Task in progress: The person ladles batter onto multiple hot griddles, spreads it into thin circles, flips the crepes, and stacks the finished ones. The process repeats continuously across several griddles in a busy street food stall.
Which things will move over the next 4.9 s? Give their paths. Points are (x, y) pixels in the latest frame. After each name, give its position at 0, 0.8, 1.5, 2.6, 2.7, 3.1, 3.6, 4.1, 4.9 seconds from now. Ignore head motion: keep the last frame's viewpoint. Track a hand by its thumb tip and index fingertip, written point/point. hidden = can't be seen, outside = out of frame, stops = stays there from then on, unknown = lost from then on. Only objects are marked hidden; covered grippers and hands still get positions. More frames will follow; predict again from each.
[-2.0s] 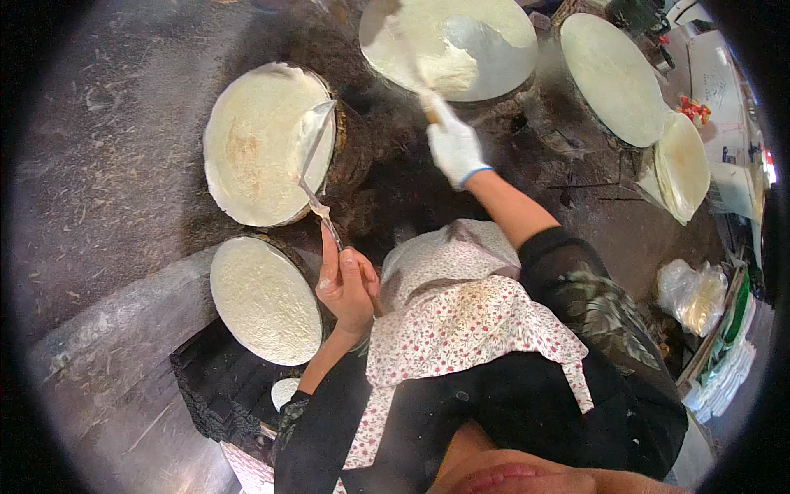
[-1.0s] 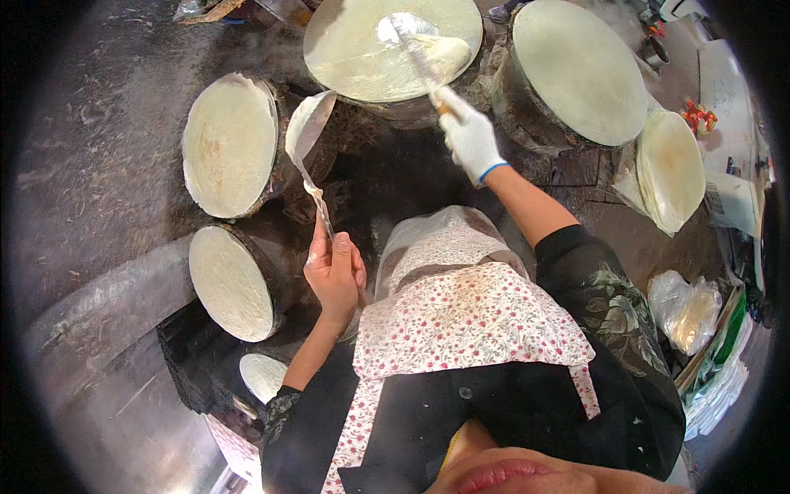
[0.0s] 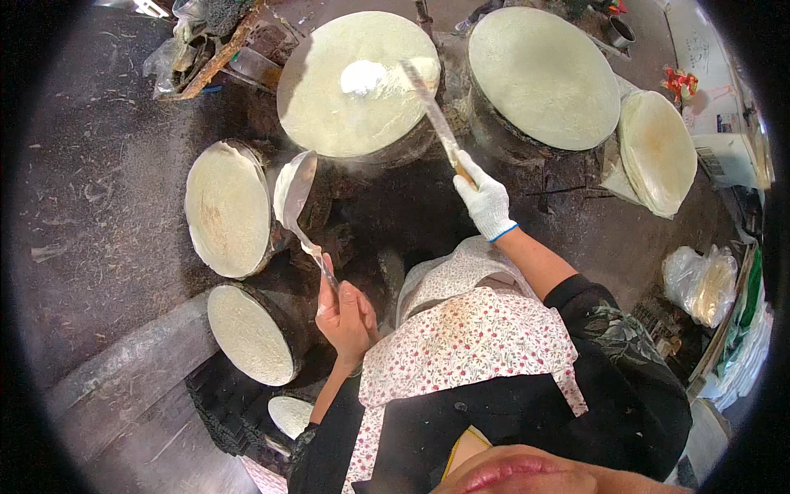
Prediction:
metal ladle with wooden handle: (311, 248) (296, 258) (306, 266) (329, 165) (323, 168) (300, 183) (317, 285) (307, 357) (341, 399)
long metal spatula with wooden handle: (436, 117) (434, 83) (391, 73) (363, 130) (362, 133) (400, 97) (376, 120) (333, 195) (272, 339)
left hand: (345, 282)/(324, 254) (324, 291)/(309, 265) (333, 299)/(319, 274) (335, 165)/(340, 168) (324, 171)/(333, 164) (298, 199)/(306, 179) (317, 302)/(325, 280) (318, 373)/(315, 351) (361, 412)/(346, 392)
right hand: (454, 172)/(456, 146) (431, 120)/(431, 100) (408, 122)/(408, 103) (410, 158)/(405, 145) (413, 161)/(408, 149) (431, 141)/(428, 125) (428, 142)/(422, 125) (397, 223)/(378, 205) (309, 304)/(298, 323)

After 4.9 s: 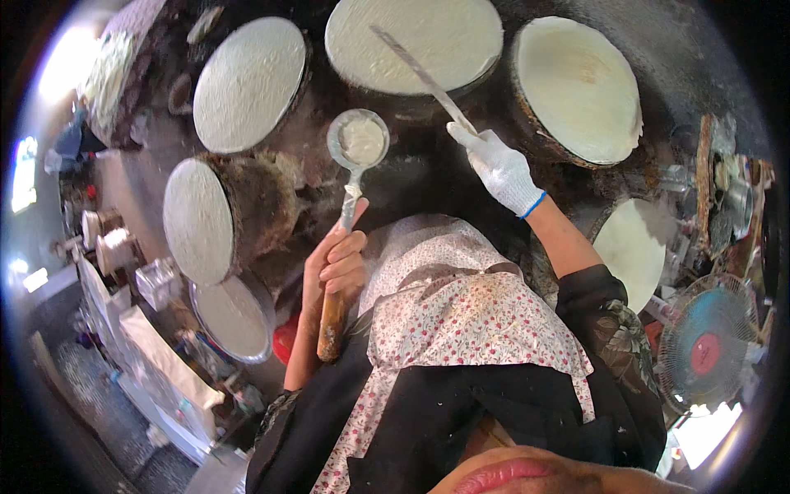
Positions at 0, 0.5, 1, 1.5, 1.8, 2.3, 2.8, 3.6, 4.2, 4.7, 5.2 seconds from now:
metal ladle with wooden handle: (352, 193) (297, 242) (301, 250) (304, 244) (300, 253) (308, 216) (342, 209) (325, 230) (242, 268) (257, 249) (249, 262)
long metal spatula with wooden handle: (430, 83) (393, 176) (413, 142) (414, 149) (384, 223) (458, 151) (526, 161) (483, 154) (339, 159) (420, 173) (371, 211)
thin round crepe: (413, 40) (413, 40) (413, 40) (413, 40) (413, 40) (413, 40) (413, 40) (413, 40) (413, 40) (413, 40) (306, 122)
left hand: (337, 228)/(364, 202) (293, 271)/(308, 248) (299, 278)/(314, 258) (301, 272)/(315, 251) (291, 280)/(306, 258) (284, 246)/(312, 228) (316, 237)/(347, 220) (306, 256)/(332, 236) (234, 293)/(250, 271) (242, 275)/(264, 256) (238, 285)/(257, 267)
right hand: (472, 159)/(452, 135) (434, 171)/(434, 168) (443, 119)/(436, 111) (442, 130)/(440, 127) (421, 227)/(424, 227) (455, 205)/(449, 197) (491, 197)/(486, 199) (466, 189)/(468, 195) (361, 217)/(369, 192) (433, 234)/(443, 212) (393, 270)/(395, 246)

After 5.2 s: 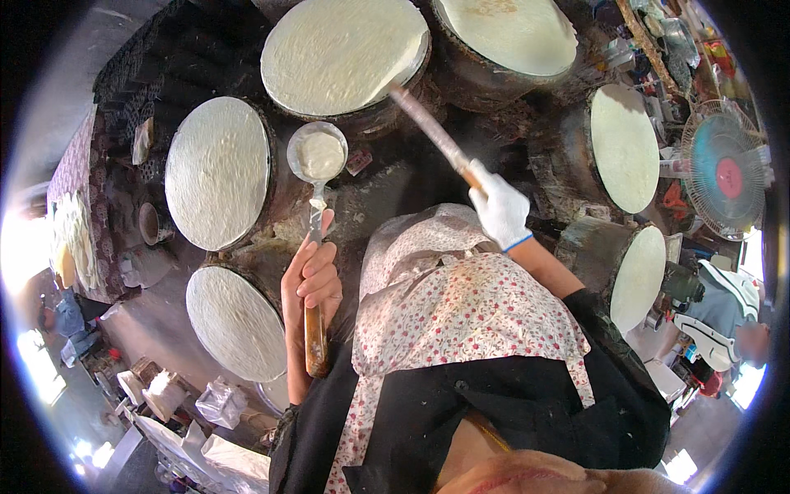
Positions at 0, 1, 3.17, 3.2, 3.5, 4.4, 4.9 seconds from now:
metal ladle with wooden handle: (317, 207) (334, 227) (354, 189) (354, 189) (353, 189) (375, 183) (412, 176)
long metal spatula with wooden handle: (433, 133) (359, 21) (566, 27) (560, 25) (559, 25) (597, 129) (606, 187)
thin round crepe: (343, 53) (335, 46) (461, 40) (461, 40) (460, 45) (634, 260) (633, 236)
left hand: (308, 242)/(328, 213) (343, 264)/(350, 227) (343, 237)/(361, 200) (344, 237)/(362, 200) (343, 236)/(362, 200) (350, 213)/(381, 195) (379, 218)/(410, 190)
right hand: (473, 191)/(471, 162) (384, 60)/(379, 58) (558, 38)/(554, 44) (554, 38)/(550, 42) (543, 40)/(548, 54) (690, 280)/(688, 275) (617, 241)/(622, 241)

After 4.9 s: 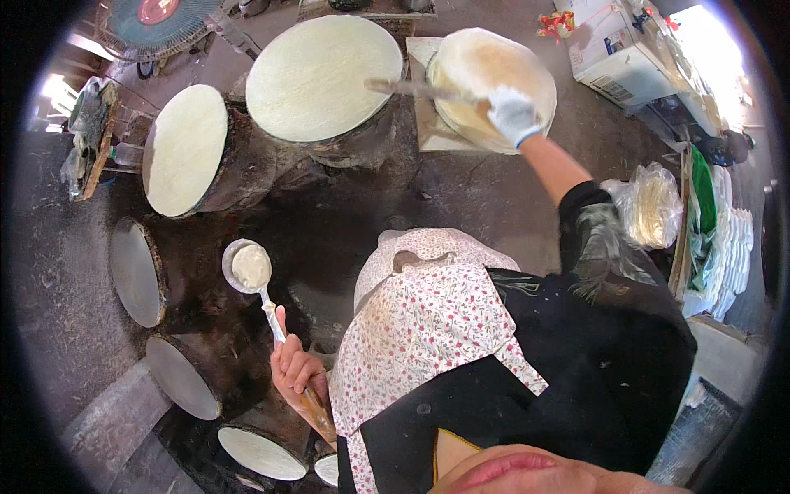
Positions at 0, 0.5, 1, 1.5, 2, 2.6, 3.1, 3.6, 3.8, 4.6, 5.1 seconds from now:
metal ladle with wooden handle: (269, 309) (286, 320) (335, 381) (439, 364) (408, 400) outside (466, 461) (245, 432) (142, 314) (123, 152) (98, 179)
long metal spatula with wooden handle: (426, 91) (391, 109) (258, 288) (381, 373) (396, 384) outside (370, 483) (182, 329) (153, 190) (153, 116) (138, 142)
thin round crepe: (491, 84) outside stops
left hand: (275, 346)/(280, 312) (295, 356)/(297, 322) (359, 396)/(343, 385) (441, 360)/(438, 363) (415, 398)/(423, 395) outside (477, 455)/(490, 451) (255, 433)/(264, 436) (150, 327)/(155, 335) (132, 153)/(126, 154) (106, 179)/(99, 178)
right hand: (488, 106)/(493, 99) (441, 131)/(443, 116) (324, 249)/(290, 249) (374, 338)/(371, 340) (396, 352)/(391, 360) (402, 476)/outside (368, 420)/(358, 438) (224, 283)/(213, 288) (202, 179)/(187, 170) (177, 125)/(176, 114) (151, 160)/(152, 147)

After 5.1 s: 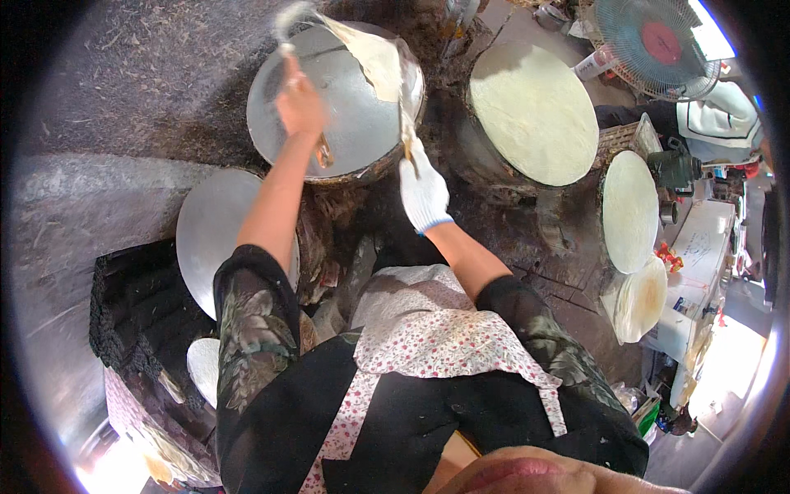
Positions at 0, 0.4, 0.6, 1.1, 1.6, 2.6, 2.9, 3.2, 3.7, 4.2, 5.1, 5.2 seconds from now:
metal ladle with wooden handle: (288, 52) (276, 134) (273, 154) (268, 167) (265, 182) (286, 201) (295, 207) (304, 207) (314, 225) (254, 173) (254, 162) (234, 178)
long metal spatula with wooden handle: (405, 105) (372, 90) (396, 86) (364, 80) (355, 61) (320, 90) (319, 96) (323, 85) (314, 111) (328, 125) (344, 97) (299, 123)
left hand: (302, 74)/(288, 51) (287, 168)/(280, 142) (285, 190)/(277, 162) (280, 207)/(270, 180) (282, 222)/(269, 194) (319, 232)/(291, 212) (331, 236)/(301, 219) (340, 235)/(308, 219) (347, 247)/(316, 234) (280, 192)/(259, 183) (313, 194)/(256, 173) (298, 209)/(236, 195)
right hand: (405, 163)/(414, 139) (387, 138)/(392, 114) (394, 126)/(402, 107) (376, 122)/(378, 105) (379, 103)/(382, 83) (362, 99)/(354, 92) (364, 102)/(345, 92) (371, 85)/(356, 80) (374, 105)/(361, 102) (386, 97)/(372, 96) (396, 140)/(377, 114) (341, 160)/(321, 133)

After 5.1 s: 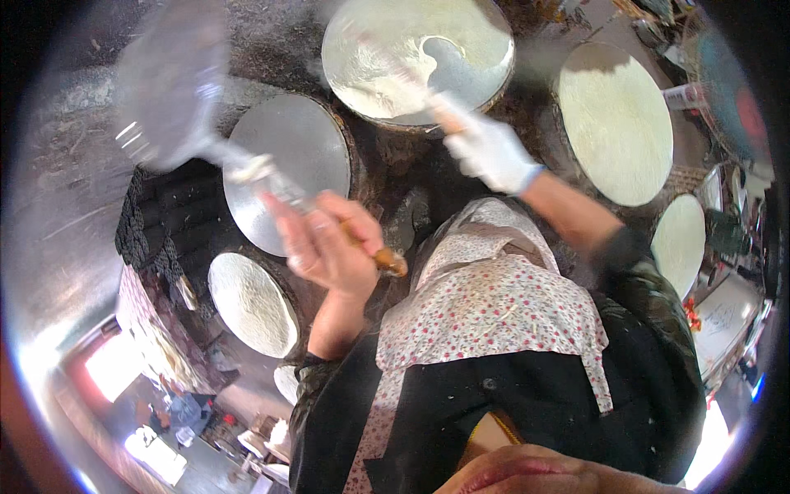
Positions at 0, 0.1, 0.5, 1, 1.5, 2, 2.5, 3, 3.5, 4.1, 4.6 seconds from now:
metal ladle with wooden handle: (257, 172) (230, 192) (252, 226) (271, 207) (289, 179) (324, 151) (354, 116) (357, 124) (391, 55) (410, 111) (327, 173)
long metal spatula with wooden handle: (407, 78) (352, 96) (435, 66) (438, 60) (415, 86) (475, 59) (466, 40) (459, 53) (502, 47) (440, 73) (480, 95)
left hand: (319, 217)/(259, 183) (294, 238)/(237, 204) (290, 264)/(253, 235) (301, 250)/(269, 219) (311, 228)/(282, 191) (360, 203)/(319, 162) (380, 172)/(347, 131) (376, 173)/(350, 138) (394, 72)/(384, 58) (396, 118)/(398, 123) (320, 206)/(322, 216)
right hand: (457, 142)/(443, 106) (392, 147)/(375, 112) (435, 123)/(439, 90) (443, 122)/(444, 89) (461, 130)/(456, 102) (493, 112)/(490, 85) (498, 97)/(493, 71) (487, 107)/(486, 93) (509, 112)/(509, 96) (492, 125)/(486, 107) (504, 159)/(506, 136)

